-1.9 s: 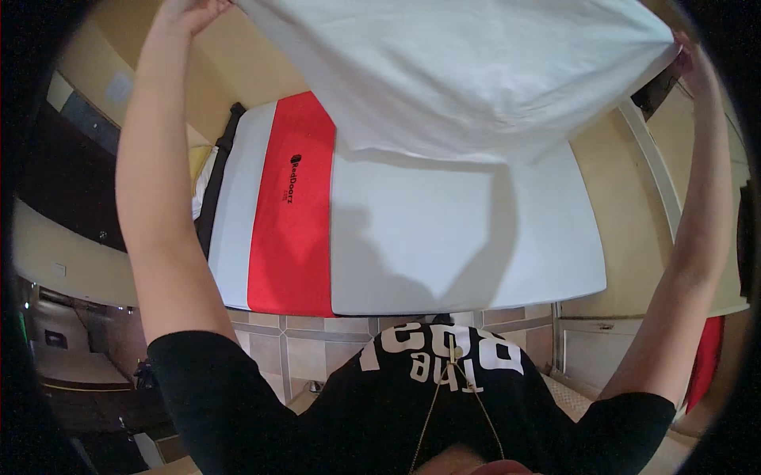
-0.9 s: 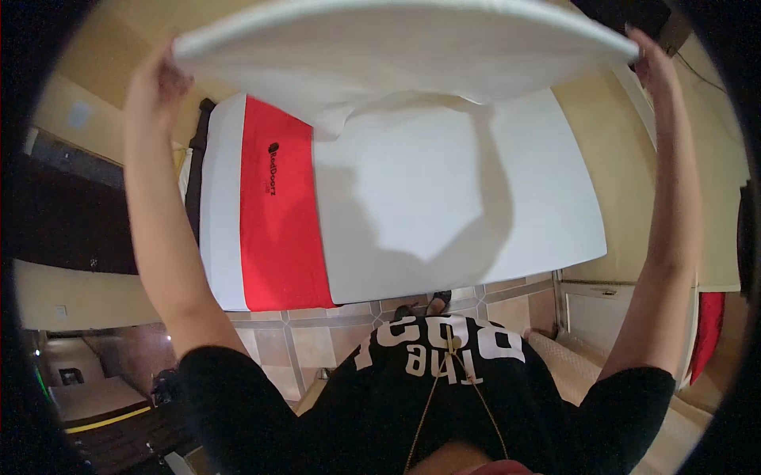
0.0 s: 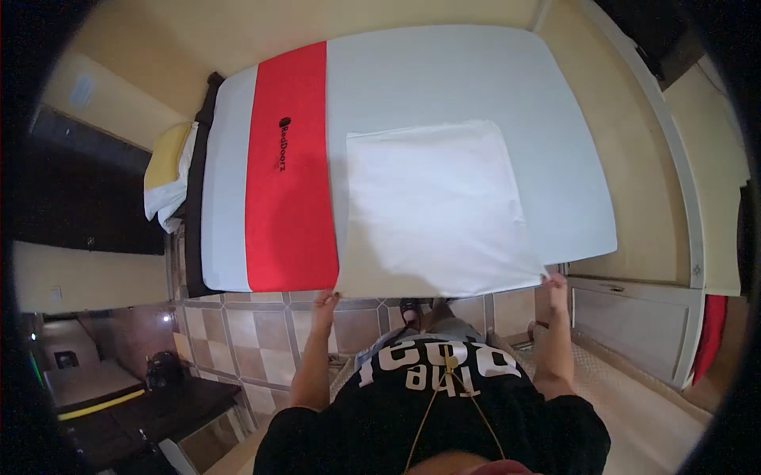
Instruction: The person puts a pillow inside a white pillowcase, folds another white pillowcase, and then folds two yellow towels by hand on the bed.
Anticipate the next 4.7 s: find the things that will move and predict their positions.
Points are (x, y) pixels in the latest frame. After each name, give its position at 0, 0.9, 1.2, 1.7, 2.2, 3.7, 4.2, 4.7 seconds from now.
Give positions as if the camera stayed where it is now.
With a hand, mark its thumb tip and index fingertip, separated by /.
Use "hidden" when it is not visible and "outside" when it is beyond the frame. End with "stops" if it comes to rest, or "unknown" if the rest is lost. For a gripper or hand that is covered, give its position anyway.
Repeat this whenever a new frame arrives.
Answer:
folded white sheet: (434, 211) (414, 73) (429, 77) (433, 210) (429, 167) (426, 164) (424, 204) (424, 212)
left hand: (339, 301)/(340, 302) (225, 62)/(230, 67) (257, 136)/(258, 128) (339, 303)/(339, 303) (326, 176)/(329, 175) (350, 214)/(336, 205) (356, 262)/(353, 268) (325, 406)/(323, 407)
right hand: (544, 279)/(545, 278) (598, 29)/(595, 33) (615, 94)/(609, 88) (550, 273)/(548, 269) (528, 157)/(526, 156) (507, 193)/(519, 184) (536, 234)/(541, 237) (486, 257)/(495, 259)

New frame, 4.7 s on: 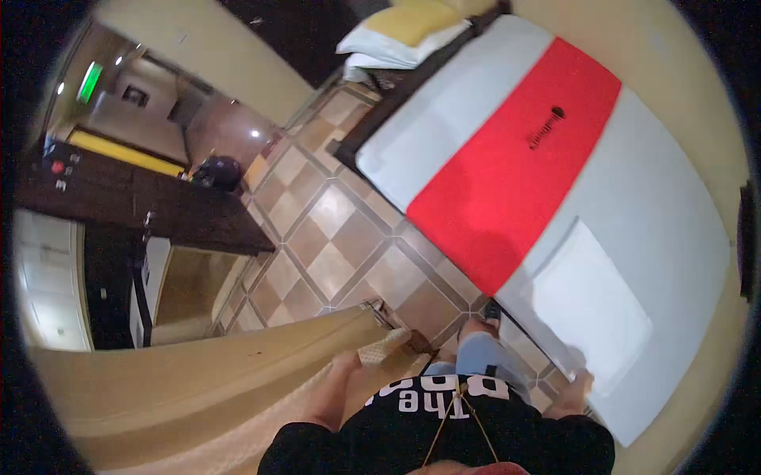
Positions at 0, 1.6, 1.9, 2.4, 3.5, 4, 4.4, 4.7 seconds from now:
white pillow: (392, 47) (355, 27) (383, 20) outside (591, 162) hidden hidden hidden
white pillow: (371, 68) (345, 70) (345, 51) (272, 3) (485, 192) (671, 150) (665, 208) (665, 208)
folded yellow towels: (413, 20) (392, 18) (380, 25) (454, 103) (484, 123) stops
left hand: (366, 358)/(362, 356) (375, 68)/(374, 57) (360, 32)/(371, 33) outside (574, 92)/(576, 94) unknown
right hand: (580, 361)/(582, 368) (388, 6)/(396, 10) (353, 5)/(378, 4) (414, 119)/(432, 119) (452, 352)/(450, 351) (643, 444)/(642, 443) unknown

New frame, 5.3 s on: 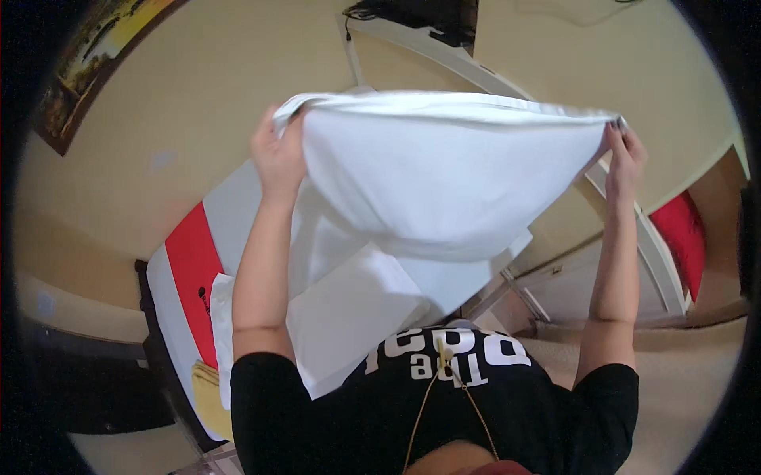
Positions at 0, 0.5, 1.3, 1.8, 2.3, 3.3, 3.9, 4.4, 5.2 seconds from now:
white pillow: (446, 172) (432, 228) (474, 162) (466, 170) (452, 147) (470, 164) stops
white pillow: (224, 321) (224, 321) (224, 321) (224, 321) (224, 321) (231, 341) (212, 328) (283, 254) (318, 212)
left hand: (300, 112)/(303, 106) (331, 222)/(336, 216) (362, 172)/(365, 172) (496, 235)/(491, 226) (471, 256)/(471, 249) (275, 397)/(286, 410) (264, 408)/(272, 401) (228, 287)/(224, 277) (174, 232)/(178, 222)
right hand: (613, 126)/(608, 120) (523, 185)/(519, 174) (575, 121)/(568, 118) (452, 91)/(465, 98) (486, 144)/(495, 123) (403, 274)/(401, 264) (238, 245)/(232, 248) (261, 203)/(246, 184) (413, 150)/(416, 148)

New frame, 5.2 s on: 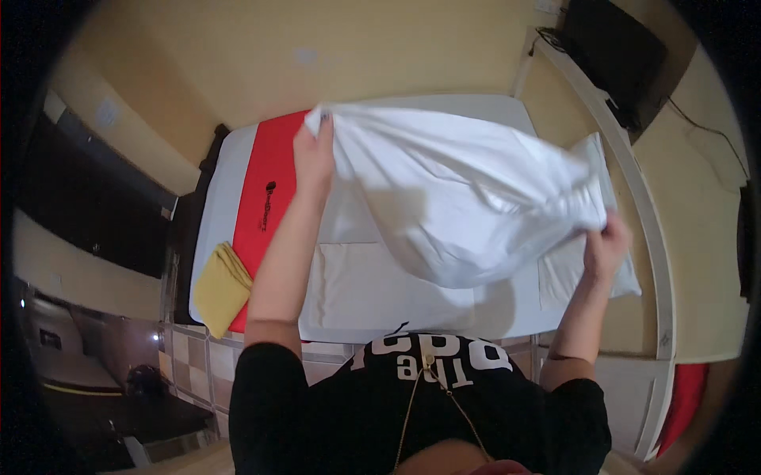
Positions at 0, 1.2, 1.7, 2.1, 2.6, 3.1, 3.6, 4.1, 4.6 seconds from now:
white pillow: (458, 190) (464, 177) (443, 304) (435, 303) (452, 272) (499, 123) (524, 133) (538, 127) (538, 127)
left hand: (331, 118)/(337, 112) (316, 120)/(316, 111) (323, 291)/(328, 283) (337, 280)/(327, 248) (383, 221)/(395, 210) (558, 98)/(564, 95) (574, 150)/(580, 147) (454, 305)/(463, 286) (360, 287)/(359, 281)
right hand: (585, 202)/(586, 201) (614, 120)/(614, 114) (567, 316)/(572, 319) (547, 311)/(563, 285) (533, 327)/(537, 306) (518, 199)/(523, 195) (522, 186)/(527, 187) (538, 278)/(543, 272) outside/(639, 472)

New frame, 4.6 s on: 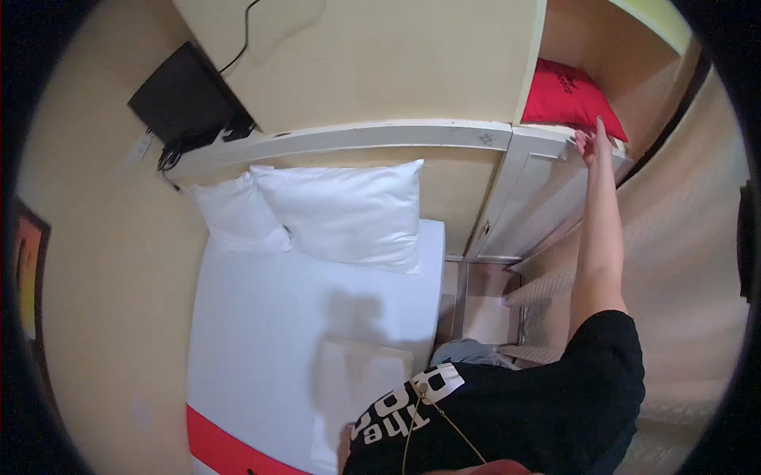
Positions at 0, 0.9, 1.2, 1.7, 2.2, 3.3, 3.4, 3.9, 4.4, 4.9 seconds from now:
red cushion with logo: (571, 101) (393, 275) (305, 272) (274, 247) (284, 235) (283, 265) stops
left hand: (350, 420)/(345, 418) (347, 359)/(346, 335) (274, 347)/(271, 335) (243, 341)/(231, 342) (454, 434)/(455, 436) outside outside outside outside outside
right hand: (598, 117)/(590, 126) (437, 237)/(399, 205) (324, 218)/(302, 175) (295, 227)/(297, 221) (289, 216)/(291, 201) outside/(411, 473) (410, 463)/(406, 460) outside outside outside

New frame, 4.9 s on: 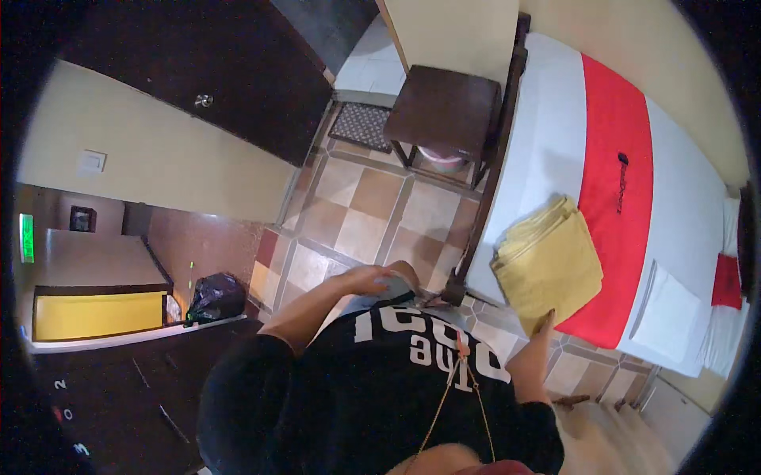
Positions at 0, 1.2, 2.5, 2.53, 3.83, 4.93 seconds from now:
folded yellow towels: (548, 264) (557, 237) (607, 212) stops
left hand: (385, 285)/(388, 276) (529, 168)/(535, 169) (575, 87)/(569, 87) (577, 87)/(571, 88) (582, 205)/(594, 201) (553, 152)/(565, 148)
right hand: (542, 320)/(534, 313) (496, 239)/(507, 242) (562, 213)/(560, 209) (563, 213)/(562, 210) (609, 192)/(618, 191) (615, 280)/(613, 294)

